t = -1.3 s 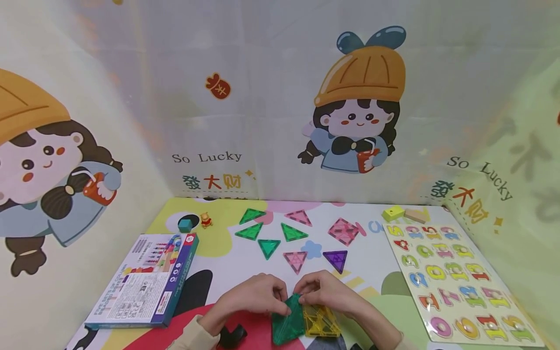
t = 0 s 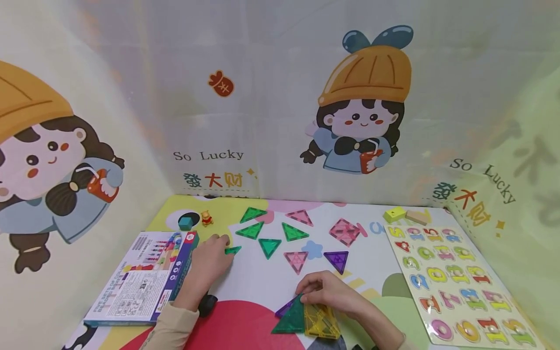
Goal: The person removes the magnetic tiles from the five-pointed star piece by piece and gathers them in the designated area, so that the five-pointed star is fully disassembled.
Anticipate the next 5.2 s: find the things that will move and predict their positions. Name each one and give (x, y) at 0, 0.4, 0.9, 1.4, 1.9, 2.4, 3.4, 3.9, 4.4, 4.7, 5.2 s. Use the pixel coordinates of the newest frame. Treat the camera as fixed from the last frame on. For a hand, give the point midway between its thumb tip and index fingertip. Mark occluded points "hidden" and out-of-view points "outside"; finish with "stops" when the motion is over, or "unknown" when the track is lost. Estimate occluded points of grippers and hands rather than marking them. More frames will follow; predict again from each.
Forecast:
green triangular magnetic tile: (292, 319) (293, 308) (299, 299) (299, 297) (297, 293) (264, 263) (246, 275) (244, 269) stops
purple triangular magnetic tile: (284, 310) (292, 294) (293, 288) (294, 288) (300, 308) (298, 298) (298, 300) (296, 311) (293, 307) (287, 295) (287, 295)
yellow triangular magnetic tile: (318, 321) (318, 314) (322, 307) (321, 310) (320, 315) (319, 315) (318, 316) (318, 321) (318, 322) (319, 323) (321, 314)
yellow triangular magnetic tile: (329, 330) (328, 324) (331, 318) (329, 323) (328, 328) (328, 328) (328, 330) (329, 332) (328, 333) (328, 335) (328, 328)
left hand: (231, 253) (283, 301) (285, 302) (284, 302) (277, 296) (254, 269) (254, 272) (294, 306) (291, 303) (283, 292) (288, 292)
right hand: (299, 301) (301, 293) (307, 285) (308, 289) (308, 294) (306, 294) (304, 297) (299, 302) (305, 307) (310, 309) (317, 303)

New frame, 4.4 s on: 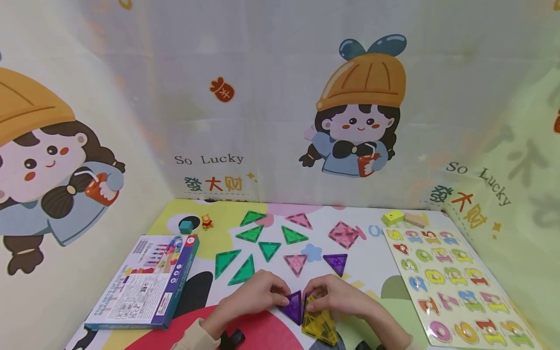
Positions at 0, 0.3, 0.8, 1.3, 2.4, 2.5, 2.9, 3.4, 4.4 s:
purple triangular magnetic tile: (293, 307) (287, 296) (287, 296) (282, 285) (282, 285) (282, 285) (282, 285) (282, 285) hidden
yellow triangular magnetic tile: (318, 324) (319, 324) (320, 316) (325, 307) (369, 266) (374, 261) (377, 260) stops
yellow triangular magnetic tile: (327, 334) (327, 336) (327, 329) (328, 323) (328, 318) (328, 317) (329, 317) (332, 316) (348, 294)
left hand: (291, 305) (283, 294) (288, 295) (311, 313) (320, 314) (320, 314) (319, 313) (322, 308) (317, 307)
right hand: (305, 309) (309, 310) (316, 304) (317, 301) (369, 262) (374, 256) (381, 255) (340, 309) (350, 293)

